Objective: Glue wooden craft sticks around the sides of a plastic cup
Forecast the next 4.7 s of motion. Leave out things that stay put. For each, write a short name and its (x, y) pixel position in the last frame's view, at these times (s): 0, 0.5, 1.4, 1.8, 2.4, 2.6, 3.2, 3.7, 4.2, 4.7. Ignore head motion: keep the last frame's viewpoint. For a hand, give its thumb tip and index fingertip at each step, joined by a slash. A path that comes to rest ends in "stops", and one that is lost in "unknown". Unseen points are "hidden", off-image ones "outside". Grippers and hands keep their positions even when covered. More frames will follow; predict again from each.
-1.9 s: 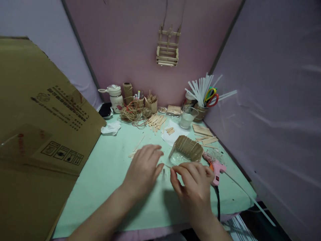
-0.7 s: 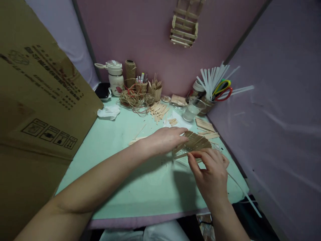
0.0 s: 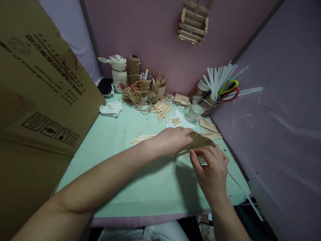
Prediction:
left hand: (185, 144)/(186, 144) (180, 155)/(191, 129) (181, 156)/(193, 139) (181, 155)/(193, 140) (182, 157)/(193, 140) (182, 157)/(193, 140) (180, 158)/(192, 138) (179, 156)/(177, 141) (179, 155)/(175, 141) (178, 155)/(174, 141)

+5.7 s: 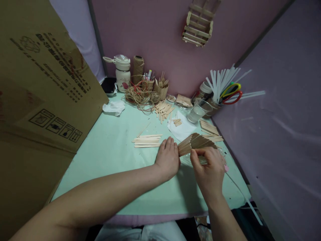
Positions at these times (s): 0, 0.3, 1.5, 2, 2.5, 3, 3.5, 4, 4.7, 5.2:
clear plastic cup lined with craft sticks: (197, 147) (196, 147) (202, 152) (200, 152) (200, 152) (199, 151) (193, 150) (191, 151) (190, 150) (187, 150)
left hand: (179, 155)/(175, 143) (180, 157)/(176, 142) (186, 138)/(191, 133) (179, 136)/(182, 134) (178, 147)/(179, 135) (172, 155)/(178, 142) (173, 148)/(176, 144) (174, 146)/(176, 143) (172, 146)/(175, 144) (170, 146)/(175, 141)
right hand: (193, 149)/(194, 156) (196, 150)/(196, 151) (214, 163)/(215, 149) (221, 157)/(232, 145) (208, 168)/(226, 155) (192, 166)/(207, 155) (189, 168)/(205, 157) (182, 165)/(201, 150) (183, 162)/(199, 149) (213, 151)/(202, 149)

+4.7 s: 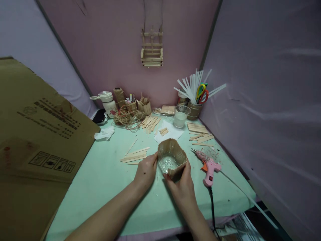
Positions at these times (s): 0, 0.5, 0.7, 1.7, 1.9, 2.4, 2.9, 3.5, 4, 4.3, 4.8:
clear plastic cup lined with craft sticks: (172, 158) (171, 158) (169, 159) (169, 160) (167, 161) (170, 160) (166, 162) (165, 161) (165, 162) (164, 161) (173, 159)
left hand: (156, 158)/(161, 154) (156, 158)/(161, 152) (156, 159)/(161, 151) (157, 160)/(162, 152) (156, 159)/(161, 152) (154, 154)/(159, 145) (156, 157)/(161, 147) (156, 159)/(163, 150) (158, 160)/(163, 150) (158, 160)/(162, 147) (159, 161)/(160, 148)
right hand: (167, 171)/(183, 154) (180, 155)/(171, 155) (169, 157)/(166, 165) (165, 155)/(163, 161) (169, 155)/(164, 161) (192, 173)/(194, 165) (160, 146)/(155, 145) (157, 148)/(155, 150) (157, 149)/(156, 151) (163, 146)/(153, 141) (169, 179)/(193, 158)

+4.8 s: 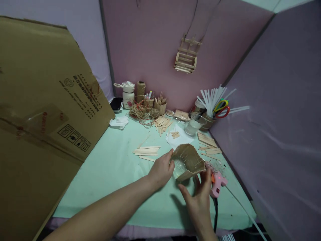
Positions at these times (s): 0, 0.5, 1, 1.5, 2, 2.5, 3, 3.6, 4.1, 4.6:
left hand: (172, 161)/(173, 149) (169, 154)/(172, 146) (180, 158)/(176, 146) (184, 169)/(178, 148) (176, 173)/(181, 146) (174, 172)/(180, 146) (175, 172)/(181, 148) (177, 174)/(181, 148) (179, 174)/(181, 149) (179, 173)/(181, 150)
right hand: (182, 180)/(207, 166) (188, 170)/(202, 157) (197, 166)/(194, 154) (196, 167)/(193, 155) (190, 170)/(194, 159) (193, 180)/(198, 173) (181, 184)/(176, 177) (183, 183)/(180, 177) stops

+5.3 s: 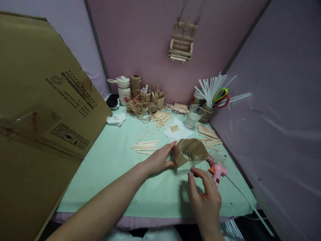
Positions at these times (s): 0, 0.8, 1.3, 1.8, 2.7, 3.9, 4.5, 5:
wooden craft stick: (142, 137) (142, 137) (142, 137) (142, 135) (162, 164) (164, 152) (166, 152) (168, 152)
pink hot glue gun: (218, 171) (218, 171) (218, 171) (218, 171) (218, 171) (217, 169) (223, 166) (229, 173)
left hand: (177, 167)/(178, 141) (169, 157)/(170, 141) (137, 135)/(137, 133) (137, 139)/(137, 139) (158, 160)/(156, 160) (167, 148)/(165, 149) (168, 150)/(165, 150) (165, 148)/(163, 148)
right hand: (191, 175)/(190, 171) (186, 169)/(200, 158) (184, 167)/(203, 153) (186, 168)/(200, 156) (183, 178)/(184, 170) (211, 168)/(217, 177) (214, 170)/(219, 174) (223, 179)/(215, 178)

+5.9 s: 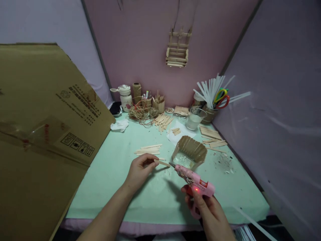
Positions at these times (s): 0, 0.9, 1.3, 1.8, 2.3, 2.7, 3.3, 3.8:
wooden craft stick: (162, 163) (158, 167) stops
pink hot glue gun: (195, 182) (180, 179) (178, 180) (177, 179) (180, 178) (180, 176) (184, 175) (208, 184)
left hand: (158, 162)/(157, 160) (150, 168)/(151, 167) stops
right hand: (194, 189)/(185, 188) (178, 184)/(173, 190) (177, 183)/(173, 191) (177, 183)/(172, 189) (180, 182)/(177, 185) (180, 181)/(176, 183) (184, 178)/(180, 182) (208, 188)/(199, 188)

